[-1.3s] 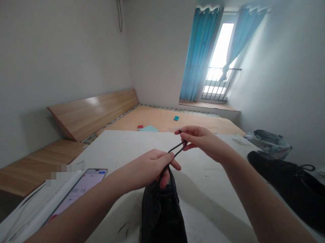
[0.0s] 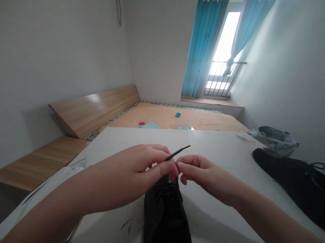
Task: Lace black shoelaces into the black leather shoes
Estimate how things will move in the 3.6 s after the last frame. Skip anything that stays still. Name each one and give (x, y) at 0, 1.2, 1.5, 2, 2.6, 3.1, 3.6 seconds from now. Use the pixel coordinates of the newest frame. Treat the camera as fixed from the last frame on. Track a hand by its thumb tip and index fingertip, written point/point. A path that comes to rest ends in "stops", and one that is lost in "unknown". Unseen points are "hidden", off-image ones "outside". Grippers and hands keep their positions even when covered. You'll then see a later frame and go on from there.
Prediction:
black shoelace: (171, 162) (170, 193) (170, 194) (169, 195) (170, 193) (172, 193) (175, 195)
left hand: (175, 166)/(178, 180) (158, 203)/(158, 209) (154, 203)/(150, 214) (150, 186)/(145, 201) (167, 177)/(170, 201) (161, 200)/(164, 199) (164, 207)/(174, 209)
right hand: (172, 168)/(174, 181) (181, 194)/(187, 201) (194, 198)/(201, 205) (198, 208)/(201, 210) (173, 193)/(171, 209) (178, 193)/(180, 212) (169, 215)/(182, 213)

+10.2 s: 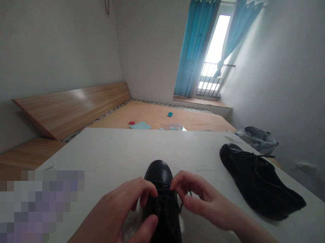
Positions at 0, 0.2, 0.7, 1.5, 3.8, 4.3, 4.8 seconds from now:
black leather shoe: (162, 206) (162, 209) (164, 212) (161, 208) (158, 211) (159, 212) (160, 209)
black shoelace: (165, 192) (165, 196) (166, 196) (181, 212) (131, 176) (172, 191) (187, 178)
left hand: (156, 221)/(160, 203) (149, 223)/(160, 207) (142, 232)/(153, 224) (152, 199)/(150, 204) (103, 172)/(105, 199) (152, 186)/(164, 184) (153, 188)/(159, 188)
right hand: (179, 205)/(172, 193) (173, 234)/(165, 205) (185, 223)/(169, 213) (196, 166)/(205, 204) (170, 191)/(177, 194) (193, 186)/(183, 184) (200, 154)/(209, 166)

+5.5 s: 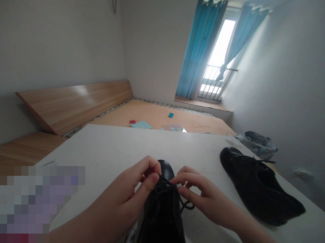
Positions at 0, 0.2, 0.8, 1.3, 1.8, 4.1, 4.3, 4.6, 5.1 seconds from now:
black leather shoe: (164, 211) (164, 211) (164, 211) (164, 211) (164, 211) (159, 200) (160, 197) (157, 180) (158, 225)
black shoelace: (172, 186) (171, 186) (178, 171) (203, 157) (184, 172) (192, 187) stops
black insole: hidden hidden hidden hidden hidden hidden hidden (190, 212) (181, 202)
left hand: (159, 172)/(160, 183) (150, 180)/(154, 186) (138, 185)/(130, 197) (150, 162)/(149, 174) (141, 166)/(146, 171) (144, 227)/(165, 193) (147, 229)/(164, 194) (150, 234)/(167, 197) outside/(165, 217)
right hand: (176, 188)/(170, 187) (185, 190)/(186, 196) (203, 165)/(210, 177) (250, 150)/(245, 154) (201, 172)/(197, 184) unknown

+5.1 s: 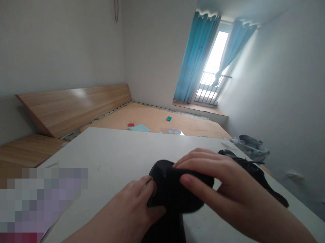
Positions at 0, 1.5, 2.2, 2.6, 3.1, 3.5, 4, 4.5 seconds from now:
black leather shoe: (161, 217) (155, 220) (163, 212) (163, 213) (162, 211) (161, 215) (161, 220) (167, 214)
black shoelace: (190, 184) (190, 184) (188, 187) (181, 173) (202, 157) (163, 208) (160, 213) (159, 186)
black insole: (183, 189) (163, 192) (170, 202) (169, 202) (167, 200) (166, 199) (166, 201) (175, 193)
left hand: (157, 235)/(167, 210) (147, 206)/(153, 204) (158, 214)/(172, 195) (154, 210)/(167, 196) (153, 212)/(165, 199) (144, 220)/(161, 202) (140, 217)/(155, 208) (140, 191)/(149, 189)
right hand: (182, 181)/(172, 181) (165, 230)/(148, 204) (190, 202)/(175, 169) (183, 178)/(180, 179) (194, 141)/(194, 148) (177, 193)/(167, 179) (166, 212)/(155, 217) (186, 170)/(181, 176)

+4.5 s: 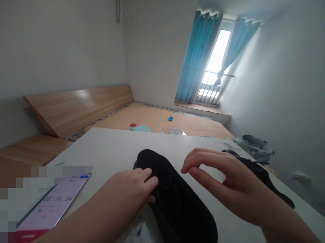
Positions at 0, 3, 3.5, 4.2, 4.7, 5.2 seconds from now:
black leather shoe: (170, 213) (117, 132) stops
black leather shoe: (259, 177) (180, 198) (165, 202) (162, 193) (163, 195) (165, 193)
black shoelace: (162, 186) (119, 121) stops
black shoelace: (255, 163) (255, 163) (170, 184) (173, 182) (174, 185) (177, 185)
black insole: (179, 192) (116, 120) stops
left hand: (143, 190)/(152, 189) (158, 210)/(164, 180) (158, 195)/(157, 200) (150, 150)/(146, 178) (155, 209)/(161, 203) (155, 182)/(139, 206)

